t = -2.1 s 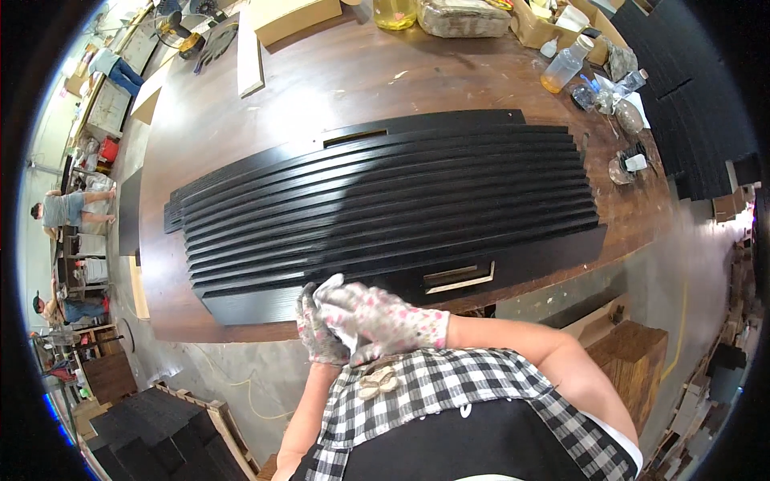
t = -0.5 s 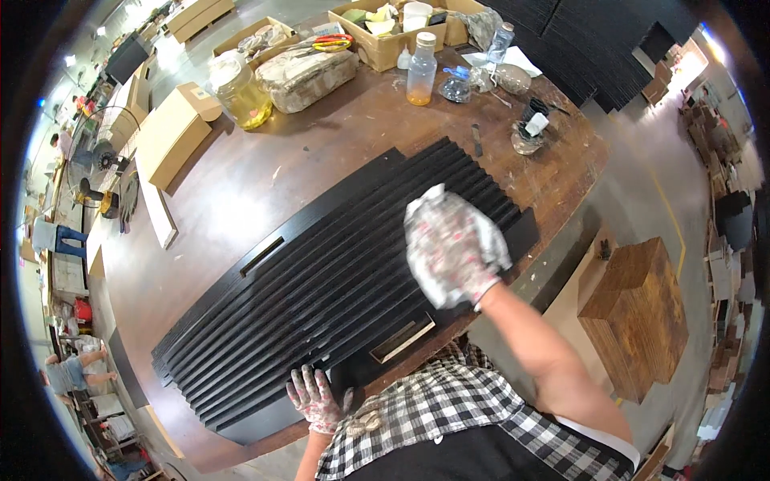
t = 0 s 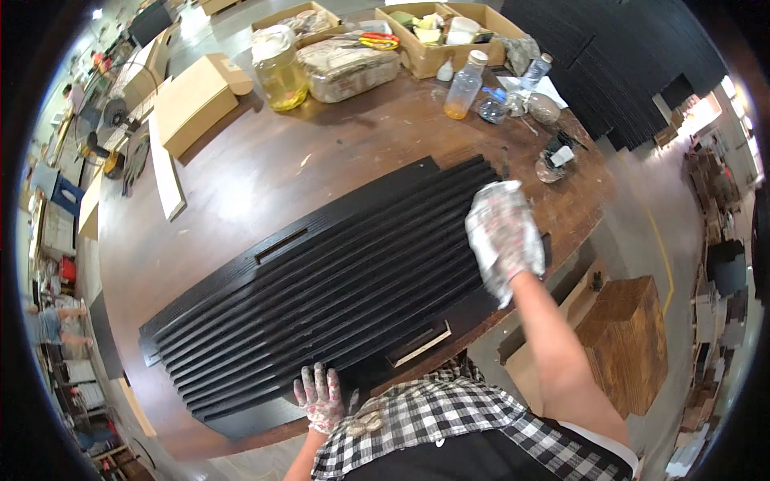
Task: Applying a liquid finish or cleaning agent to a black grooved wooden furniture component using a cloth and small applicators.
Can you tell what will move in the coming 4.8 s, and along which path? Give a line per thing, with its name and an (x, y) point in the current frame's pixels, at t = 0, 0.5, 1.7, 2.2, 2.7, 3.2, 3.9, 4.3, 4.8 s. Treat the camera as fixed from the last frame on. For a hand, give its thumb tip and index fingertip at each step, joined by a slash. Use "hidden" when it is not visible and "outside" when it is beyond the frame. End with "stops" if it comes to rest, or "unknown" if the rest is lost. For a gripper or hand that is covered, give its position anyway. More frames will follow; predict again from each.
white wiping cloth: (499, 238) (502, 218) (297, 283) (167, 363) (173, 384) (213, 401) (249, 383) (465, 251) (465, 259)
left hand: (351, 391)/(325, 369) (358, 389)/(338, 368) (329, 399)/(294, 383) (321, 391)/(290, 375) (320, 392)/(296, 378) (297, 399)/(243, 412) (284, 402)/(230, 419) (281, 404)/(228, 419) (263, 415)/(218, 425)
right hand: (471, 238)/(467, 211) (464, 209)/(465, 192) (302, 286)/(280, 257) (166, 354)/(157, 350) (213, 381)/(196, 379) (261, 403)/(241, 402) (292, 390)/(265, 383) (457, 252)/(455, 238) (475, 253)/(456, 237)

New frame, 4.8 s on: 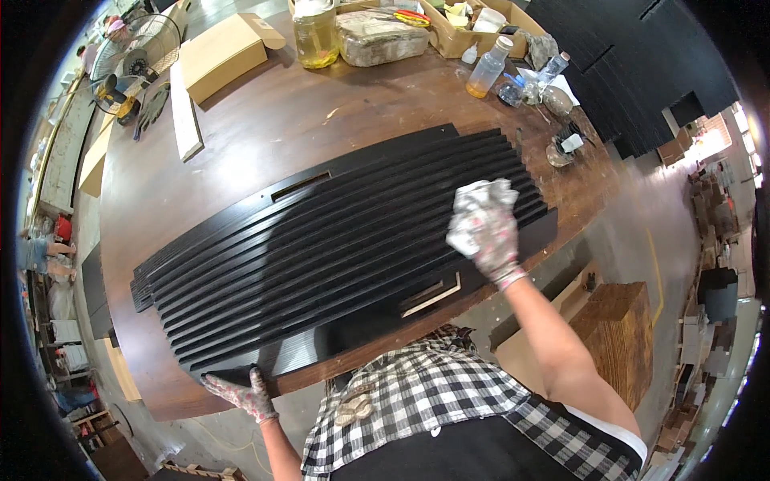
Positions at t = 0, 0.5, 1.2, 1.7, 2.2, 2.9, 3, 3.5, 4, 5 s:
white wiping cloth: (479, 214) (544, 162) (501, 139) stops
stack of black wooden slats: (349, 259) (349, 259) (349, 273) (343, 273) (350, 277) (359, 301) (359, 300) (357, 302) (363, 295) (365, 285)
right hand: (487, 215)/(469, 199) (547, 168)/(550, 154) (389, 159)/(384, 147) (338, 187)/(345, 175) (334, 203)/(349, 196) (349, 253)/(359, 242) (350, 257)/(354, 244) (346, 264)/(348, 253) (426, 275)/(421, 283) (406, 304)/(392, 293)

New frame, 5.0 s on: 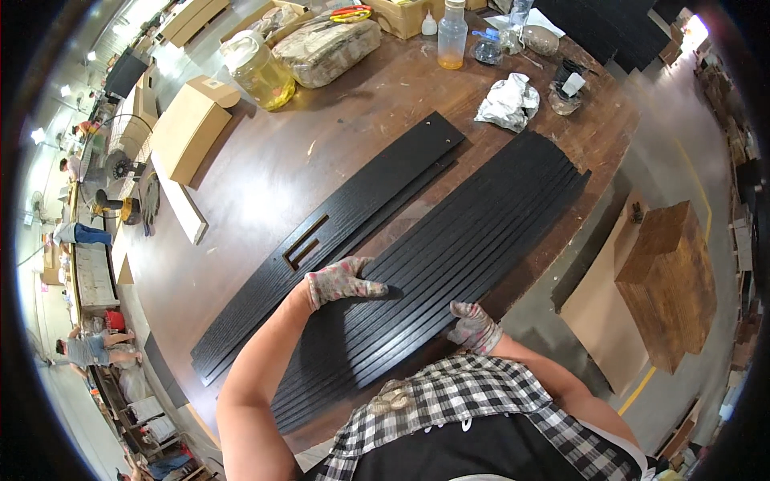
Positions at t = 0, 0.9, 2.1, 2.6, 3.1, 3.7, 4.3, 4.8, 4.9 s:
stack of black wooden slats: (415, 283) (415, 286) (191, 307) (294, 325) (337, 334) (345, 346) (350, 345) (360, 349) (356, 347)
left hand: (390, 289)/(382, 262) (389, 301)/(378, 264) (142, 355)/(104, 343) (345, 328)/(334, 319) (394, 345)/(383, 327) (401, 353)/(404, 335) (397, 357)/(392, 341) (408, 364)/(402, 347) (420, 369)/(408, 349)
right hand: (454, 301)/(439, 293) (443, 341)/(429, 311) unknown

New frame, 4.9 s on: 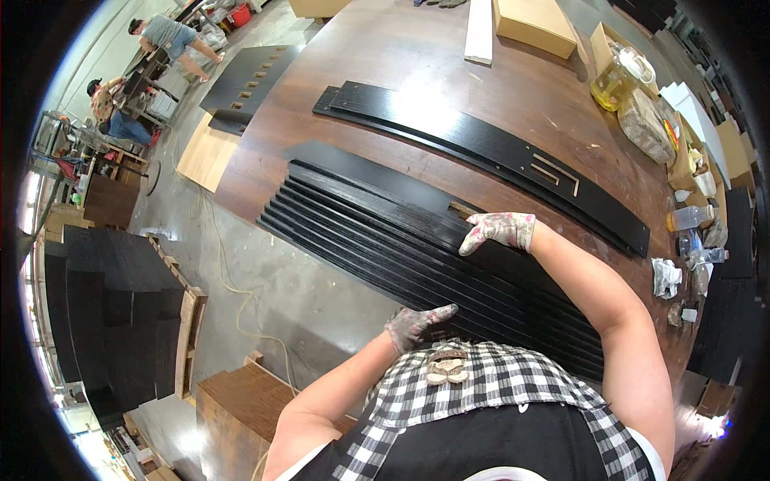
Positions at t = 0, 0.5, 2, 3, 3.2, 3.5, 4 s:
stack of black wooden slats: (436, 259) (439, 251) (458, 254) (473, 281) (466, 280) (465, 276) (462, 268)
left hand: (437, 330)/(456, 308) (448, 315)/(453, 300) (301, 170)/(311, 160) (285, 149)/(285, 168) (284, 151)/(285, 166) (290, 144)/(291, 156) (297, 149)/(297, 155)
right hand: (472, 252)/(461, 259) (467, 242)/(457, 240) (479, 241)/(484, 219) (641, 330)/(635, 330) (641, 329)/(634, 328) stops

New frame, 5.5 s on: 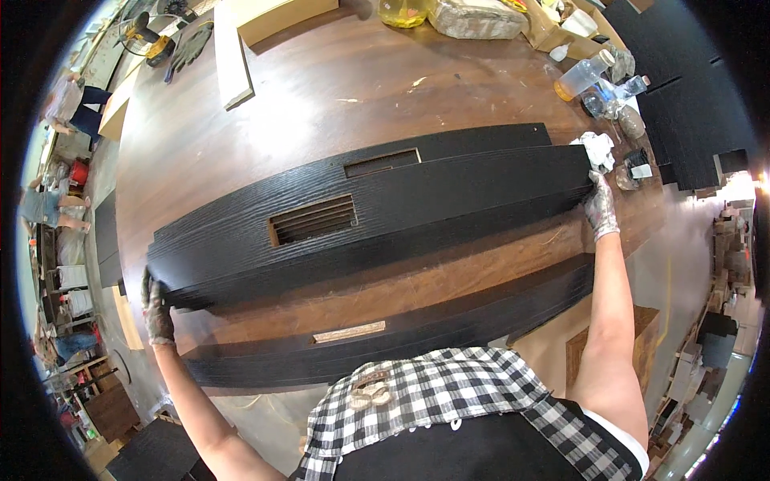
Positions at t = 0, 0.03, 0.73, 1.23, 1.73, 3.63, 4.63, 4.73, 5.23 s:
stack of black wooden slats: (373, 216) (369, 220) (365, 350) (362, 333) (358, 325) (339, 270) (363, 324) (366, 326) (368, 316)
left hand: (152, 291)/(148, 277) (152, 286)/(148, 273) (188, 347)/(199, 360) (181, 353)/(179, 338) (187, 356)/(178, 337) (130, 300)/(153, 297) (150, 348)/(164, 345) (153, 352)/(166, 350) (156, 346)/(169, 339)
right hand: (589, 170)/(583, 160) (589, 170)/(583, 159) (592, 244)/(586, 246) (601, 243)/(596, 236) (595, 233)/(588, 222) (603, 164)/(589, 157) (608, 186)/(594, 187) (606, 181)/(591, 185) (601, 175)/(590, 174)

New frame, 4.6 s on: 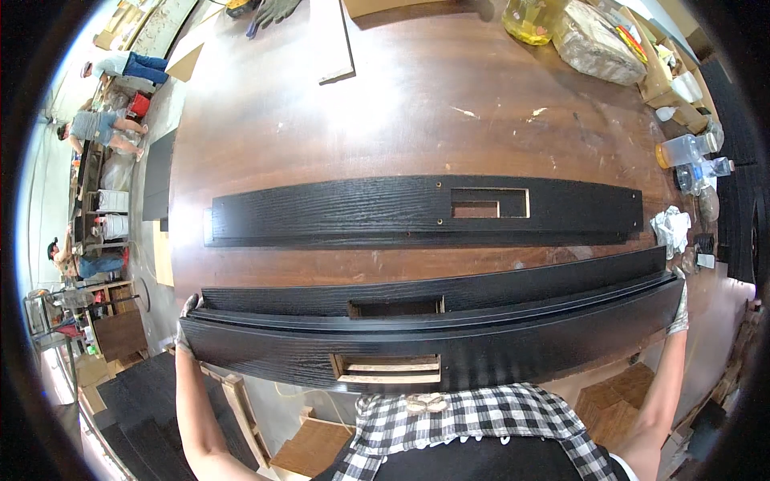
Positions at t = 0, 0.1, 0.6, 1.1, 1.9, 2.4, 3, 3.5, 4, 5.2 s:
stack of black wooden slats: (427, 337) (429, 339) (432, 328) (428, 316) (432, 300) (432, 327) (434, 336) (439, 323) (449, 289) (431, 282)
left hand: (189, 294)/(205, 295) (191, 298)/(206, 299) (197, 294)/(212, 289) (194, 276)/(213, 272) (199, 250)/(208, 245) (188, 273)/(205, 272) (182, 278)/(206, 274) (174, 273)/(201, 258) (194, 250)/(210, 232) (234, 284)/(228, 275)
right hand: (674, 263)/(662, 258) (673, 258)/(660, 256) (670, 249)/(660, 243) (665, 262)/(656, 254) (665, 225)/(665, 207) (669, 260)/(663, 251) (673, 273)/(659, 266) (679, 269)/(666, 261) (677, 258)/(668, 244) (647, 275)/(653, 270)

